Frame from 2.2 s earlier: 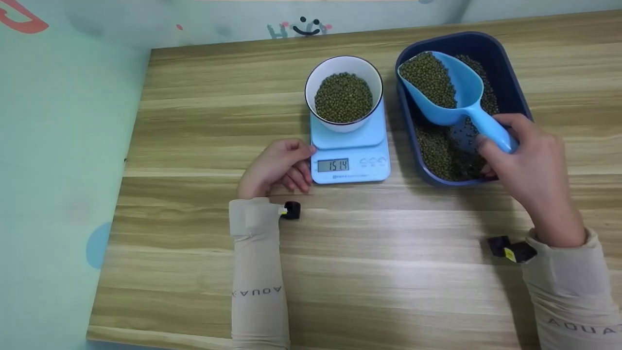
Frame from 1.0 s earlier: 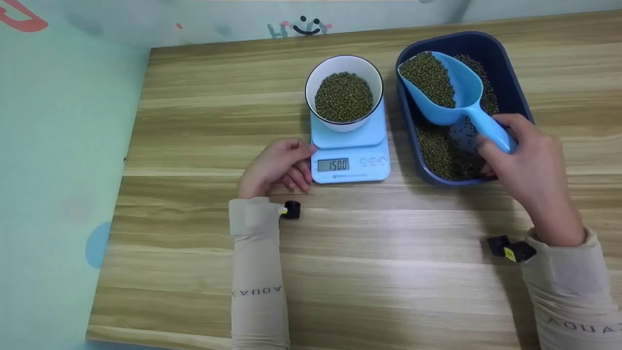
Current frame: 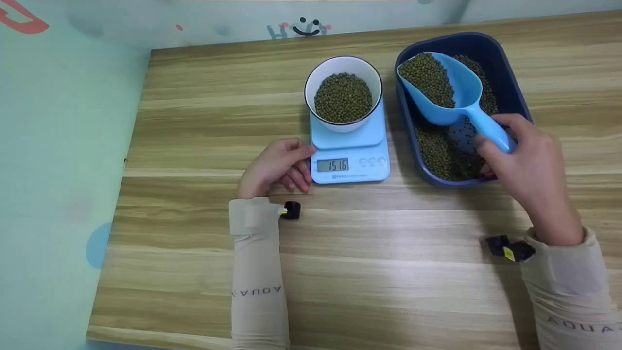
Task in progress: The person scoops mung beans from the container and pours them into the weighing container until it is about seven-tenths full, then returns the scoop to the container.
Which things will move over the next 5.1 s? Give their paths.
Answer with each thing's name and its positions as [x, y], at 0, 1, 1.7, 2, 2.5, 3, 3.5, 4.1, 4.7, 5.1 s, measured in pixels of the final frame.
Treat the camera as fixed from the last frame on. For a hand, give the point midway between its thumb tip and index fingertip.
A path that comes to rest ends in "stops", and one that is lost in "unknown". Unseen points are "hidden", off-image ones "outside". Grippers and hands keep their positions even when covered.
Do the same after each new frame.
light blue plastic scoop: [453, 98] [460, 93] [460, 90] [459, 89] [457, 88] [446, 85] [429, 81] [407, 80] stops
right hand: [481, 122] [487, 119] [488, 119] [488, 119] [486, 118] [479, 115] [462, 110] [445, 105] [453, 105] [452, 106]

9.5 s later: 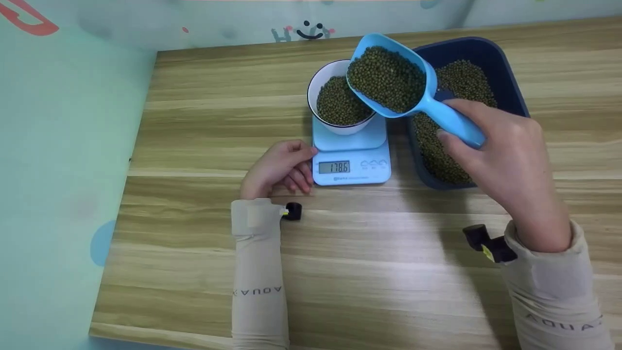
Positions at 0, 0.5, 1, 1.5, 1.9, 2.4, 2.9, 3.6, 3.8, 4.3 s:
right hand: [443, 110] [444, 111] [444, 111] [443, 111] [442, 112] [442, 112] [442, 111] [440, 111] [439, 111] [430, 107]

